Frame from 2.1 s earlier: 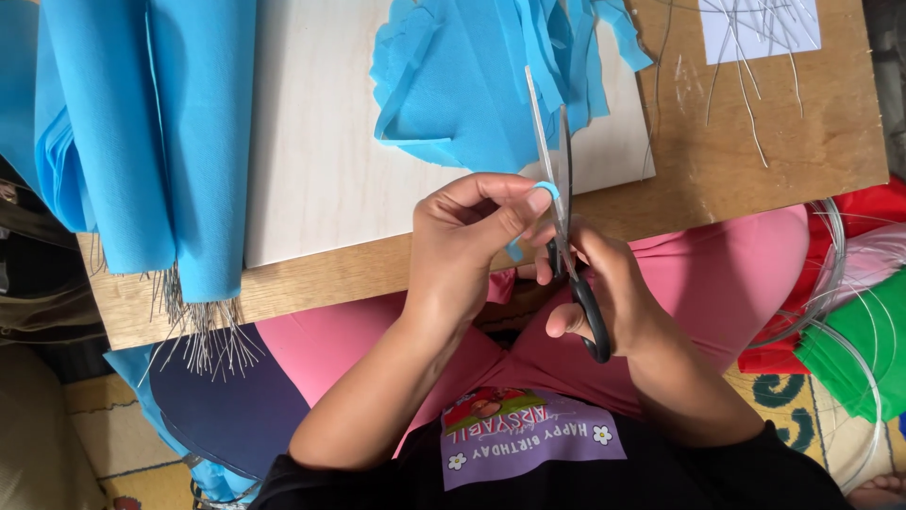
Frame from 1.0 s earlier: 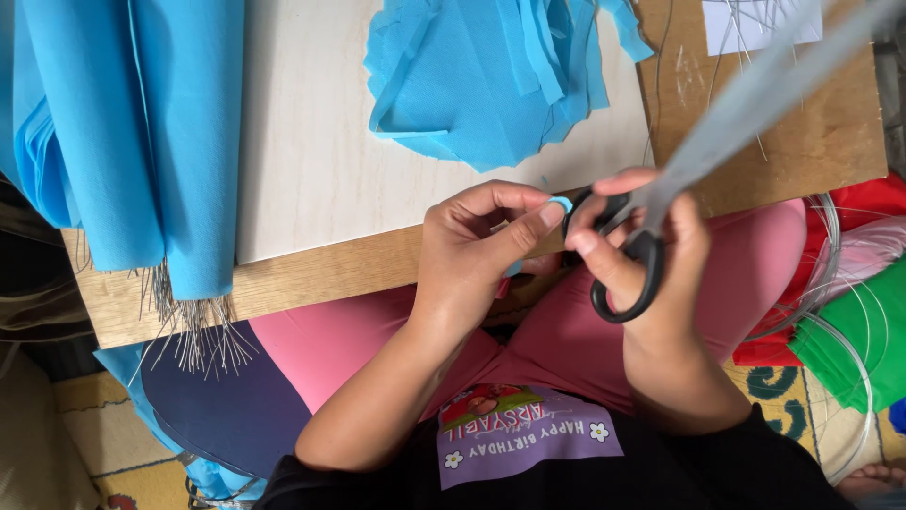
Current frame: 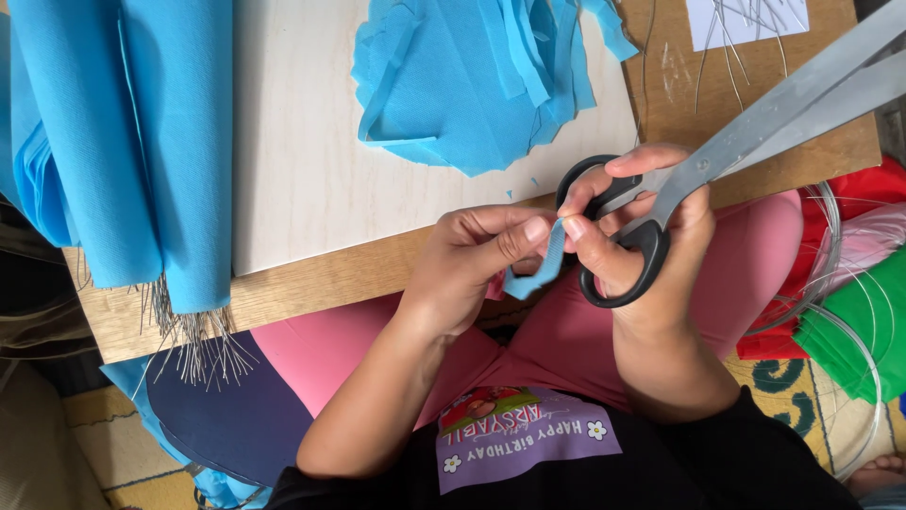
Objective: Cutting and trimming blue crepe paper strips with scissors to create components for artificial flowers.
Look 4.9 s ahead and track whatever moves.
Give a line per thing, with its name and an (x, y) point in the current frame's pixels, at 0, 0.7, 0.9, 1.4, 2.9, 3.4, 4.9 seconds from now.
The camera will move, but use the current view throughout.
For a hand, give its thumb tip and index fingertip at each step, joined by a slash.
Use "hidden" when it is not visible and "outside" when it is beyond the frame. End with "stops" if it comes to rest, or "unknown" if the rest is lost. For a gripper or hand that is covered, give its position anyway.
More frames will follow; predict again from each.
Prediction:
black-handled scissors: (697, 170) (684, 158) (684, 151) (666, 152) (547, 243) (547, 245) (551, 252)
blue crepe paper strip: (549, 261) (521, 261) (520, 261) (525, 264) (503, 261) (500, 262) (527, 230)
left hand: (537, 224)/(558, 231) (543, 227)/(550, 244) (543, 225)/(547, 235) (553, 231)/(555, 227) (522, 218)/(520, 227) (521, 214)/(519, 223) (520, 236)/(518, 240)
right hand: (568, 212)/(619, 170) (566, 212)/(612, 169) (569, 213)/(613, 167) (560, 212)/(604, 165) (542, 339)/(524, 252) (535, 335)/(523, 264) (550, 351)/(540, 276)

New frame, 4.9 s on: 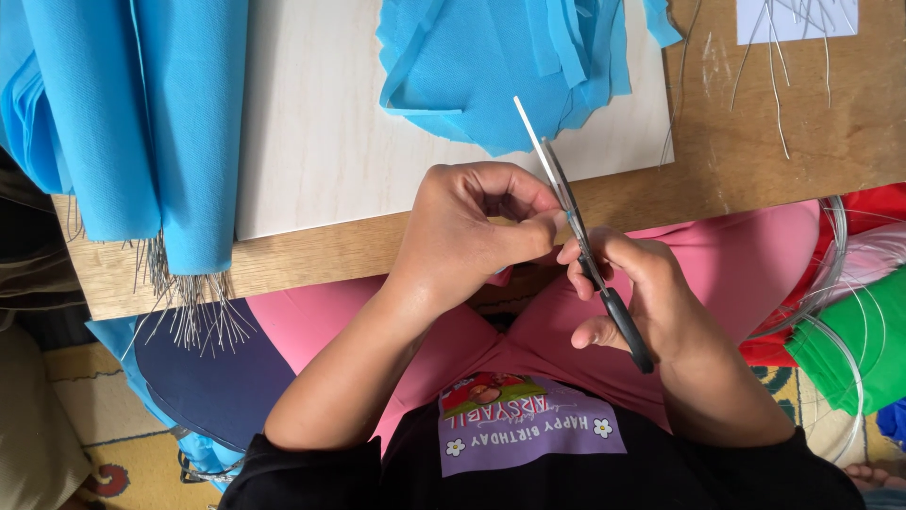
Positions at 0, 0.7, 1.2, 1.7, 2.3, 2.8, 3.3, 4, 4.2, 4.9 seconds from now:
black-handled scissors: (583, 241) (593, 254) (619, 228) (671, 137) (660, 139) (696, 117) outside outside outside outside
blue crepe paper strip: (566, 215) (486, 262) (512, 243) (550, 225) (534, 237) (553, 208) (705, 79) outside outside outside
blue crepe paper strip with a bent end: (398, 71) (398, 71) (398, 71) (398, 71) (398, 71) (398, 71) (398, 71) (398, 71) (414, 54) (486, 4)
left hand: (558, 221)/(555, 226) (535, 234)/(545, 229) (546, 207)/(557, 206) (567, 238)/(572, 186) (556, 206)/(555, 210) (577, 232)/(574, 228) (521, 243)/(536, 265) (403, 30)/(397, 4) (430, 13)/outside outside
right hand: (574, 344)/(567, 266) (588, 343)/(593, 271) (638, 328)/(591, 253) (568, 222)/(611, 169) (572, 218)/(604, 171) (587, 188)/(637, 139) (812, 37)/outside outside outside outside

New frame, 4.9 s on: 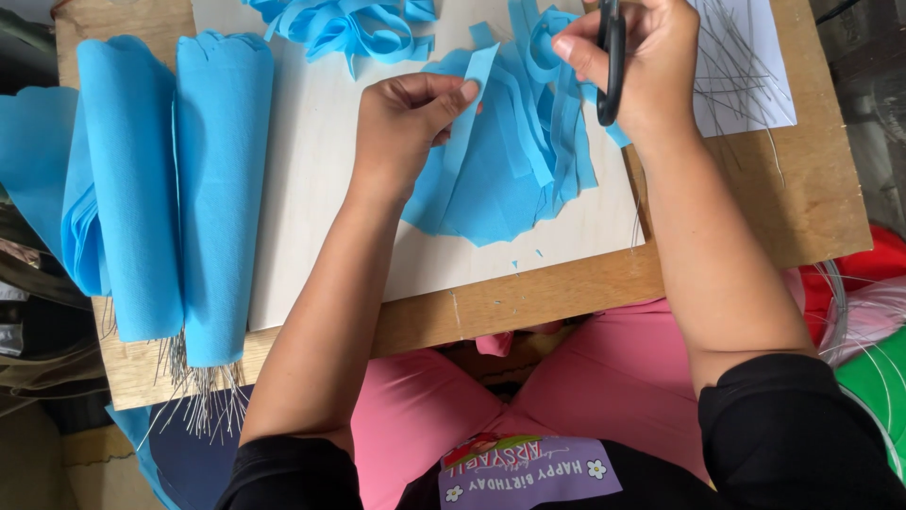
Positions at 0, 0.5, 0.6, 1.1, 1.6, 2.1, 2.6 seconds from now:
black-handled scissors: (610, 28) (566, 47) (562, 48) (539, 79) (515, 101) (509, 106) (512, 112)
blue crepe paper strip with a bent end: (460, 135) (484, 130) (484, 130) (416, 139) (416, 138) (423, 146) (426, 151)
left hand: (474, 84)/(476, 98) (495, 100)/(496, 104) (500, 106)/(501, 111) (441, 74)/(436, 85) (443, 78)/(438, 88) (447, 86)/(435, 89) (451, 90)/(441, 83)
right hand: (555, 41)/(582, 14) (508, 88)/(543, 43) (508, 91)/(539, 43) (522, 167)/(534, 84) (515, 191)/(528, 114) (506, 191)/(519, 120) (506, 194)/(535, 141)

